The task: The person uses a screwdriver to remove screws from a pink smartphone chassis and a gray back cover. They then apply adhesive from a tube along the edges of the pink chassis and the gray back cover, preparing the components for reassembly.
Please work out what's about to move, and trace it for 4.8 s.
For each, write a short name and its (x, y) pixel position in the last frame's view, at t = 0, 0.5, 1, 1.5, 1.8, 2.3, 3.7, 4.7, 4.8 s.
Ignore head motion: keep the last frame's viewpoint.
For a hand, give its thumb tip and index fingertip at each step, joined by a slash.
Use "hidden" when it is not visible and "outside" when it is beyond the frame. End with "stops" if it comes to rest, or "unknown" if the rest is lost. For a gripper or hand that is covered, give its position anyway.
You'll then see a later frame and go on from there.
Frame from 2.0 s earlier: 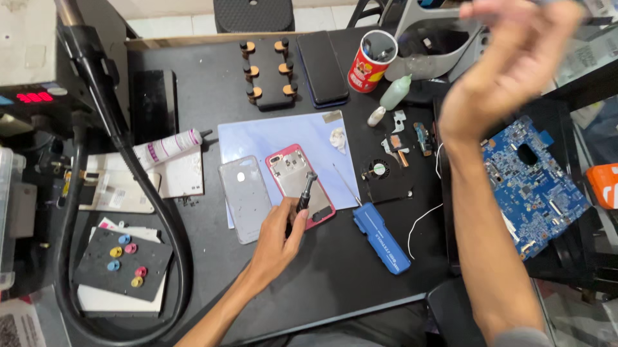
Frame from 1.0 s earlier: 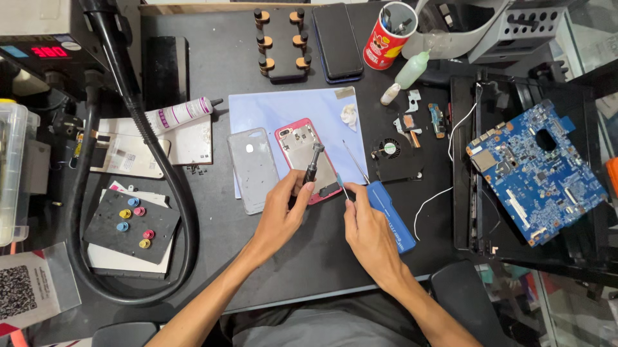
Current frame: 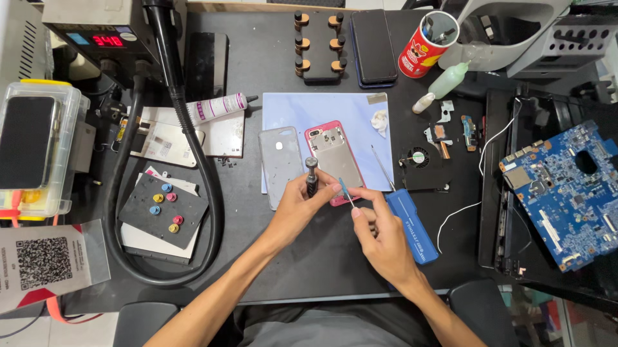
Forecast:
black precision screwdriver with silver cap: (312, 181) (312, 178) (318, 180) (360, 164) (358, 166) (359, 169) (352, 196) stops
thin black pry tool with blue ends: (352, 205) (377, 182) (365, 238) stops
left hand: (337, 188)/(336, 188) (331, 182)/(330, 188) (337, 189)/(336, 193) (329, 185)/(330, 186) (324, 176)/(329, 179) (324, 176)/(328, 183) (285, 178)/(283, 169) stops
right hand: (355, 212)/(350, 192) (375, 193)/(376, 171) (344, 203)/(349, 173) (369, 165)/(370, 157) (371, 166)/(370, 157) (371, 170)/(375, 163) (344, 201)/(359, 192) (350, 195)/(359, 188) (348, 197)/(359, 188)

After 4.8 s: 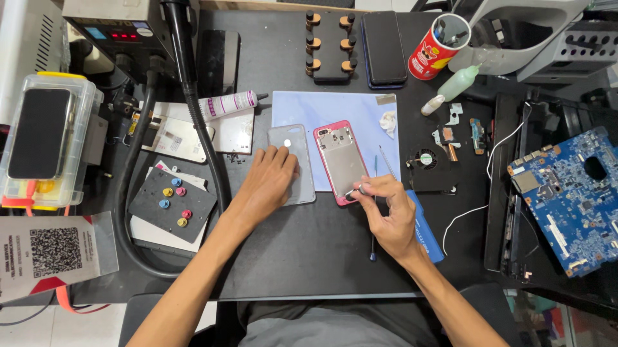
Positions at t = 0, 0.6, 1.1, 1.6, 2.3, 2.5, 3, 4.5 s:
black precision screwdriver with silver cap: (355, 192) (358, 187) (373, 181) (373, 181) (374, 182) (376, 181) (385, 176) (383, 181)
left hand: (290, 174)/(291, 170) (332, 196)/(328, 191) (338, 194)/(332, 185) (336, 190)/(329, 184) (334, 188)/(329, 184) (336, 191)/(330, 185) (326, 175)/(331, 181) (275, 146)/(276, 147)
right hand: (355, 195)/(367, 186) (364, 191)/(378, 181) (390, 181)/(411, 170) (391, 180)/(411, 170) (392, 184)/(415, 175) (392, 180)/(415, 170) (395, 175)/(409, 166) (394, 178)/(394, 171)

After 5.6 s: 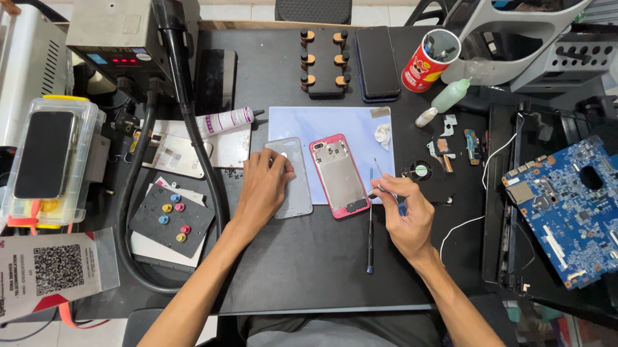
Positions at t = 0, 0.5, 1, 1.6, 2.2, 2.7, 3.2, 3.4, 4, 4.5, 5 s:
black precision screwdriver with silver cap: (379, 193) (385, 181) (367, 146) (381, 122) (358, 137) (331, 158) (329, 162) (328, 163) (326, 172) (333, 165) (333, 166)
left hand: (292, 175)/(287, 170) (287, 173)/(286, 166) (290, 174)/(286, 170) (290, 170)/(286, 166) (315, 179)/(310, 176) (304, 172)/(302, 169) stops
right hand: (378, 189)/(385, 182) (386, 186)/(400, 168) (366, 148)/(377, 126) (385, 120)/(389, 95) (367, 134)/(375, 110) (342, 164)/(359, 150) (341, 167)/(356, 152) (339, 169)/(354, 154) (330, 179)/(347, 170) (343, 173)/(365, 159) (343, 172)/(365, 159)

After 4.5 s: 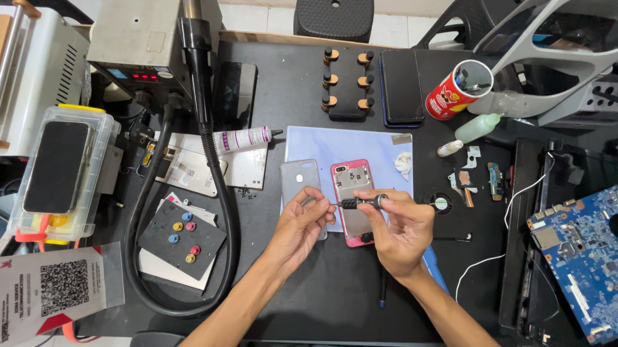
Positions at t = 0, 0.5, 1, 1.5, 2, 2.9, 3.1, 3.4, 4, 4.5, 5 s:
black precision screwdriver with silver cap: (354, 202) (355, 204) (352, 204) (348, 199) (378, 154) (363, 158) (363, 157) (364, 157) (365, 158) (369, 157) (348, 183)
left hand: (324, 201)/(321, 200) (325, 202)/(322, 200) (325, 204)/(321, 202) (322, 202)/(320, 200) (308, 194)/(323, 196) (290, 183)/(291, 182) (287, 199)/(285, 195) (293, 205)/(291, 197) (293, 203)/(290, 199) (297, 200)/(290, 194) (310, 203)/(301, 198)
right hand: (364, 210)/(390, 201) (364, 210)/(390, 201) (362, 208)/(386, 201) (354, 209)/(375, 196) (384, 152)/(393, 141) (364, 157)/(378, 147) (366, 158)/(375, 148) (369, 157)/(377, 148) (371, 155)/(376, 148) (377, 157)/(391, 148) (366, 182)/(384, 172)

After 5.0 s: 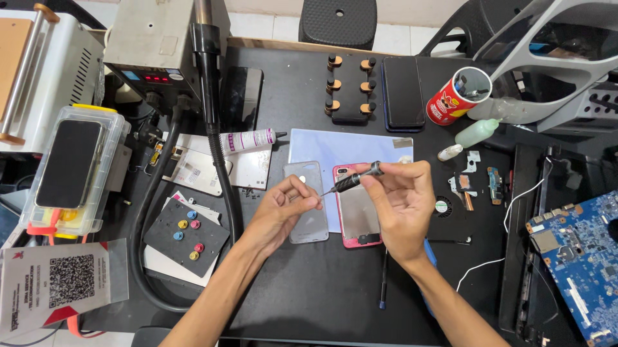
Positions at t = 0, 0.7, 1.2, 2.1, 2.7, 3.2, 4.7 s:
left hand: (314, 201)/(305, 196) (316, 201)/(308, 198) (314, 201)/(307, 198) (291, 194)/(292, 190) (299, 202)/(293, 199) (319, 204)/(309, 200) (322, 205)/(314, 200)

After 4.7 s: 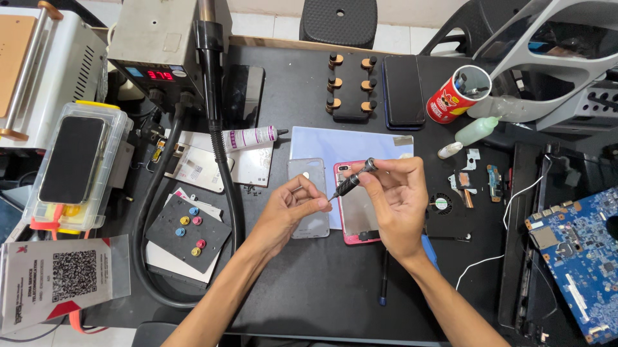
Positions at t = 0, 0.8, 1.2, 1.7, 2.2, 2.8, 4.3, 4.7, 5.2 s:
black precision screwdriver with silver cap: (351, 182) (356, 168) (353, 165) (348, 165) (347, 159) (344, 164) (348, 179) stops
left hand: (323, 203)/(315, 198) (310, 184)/(315, 189) unknown
right hand: (365, 178)/(379, 167) (365, 166)/(374, 157) (361, 165)/(367, 160) (357, 165)/(360, 158) (353, 158)/(358, 149) (345, 161)/(355, 154) (365, 179)/(382, 166) (364, 178)/(381, 165) (361, 182)/(374, 168)

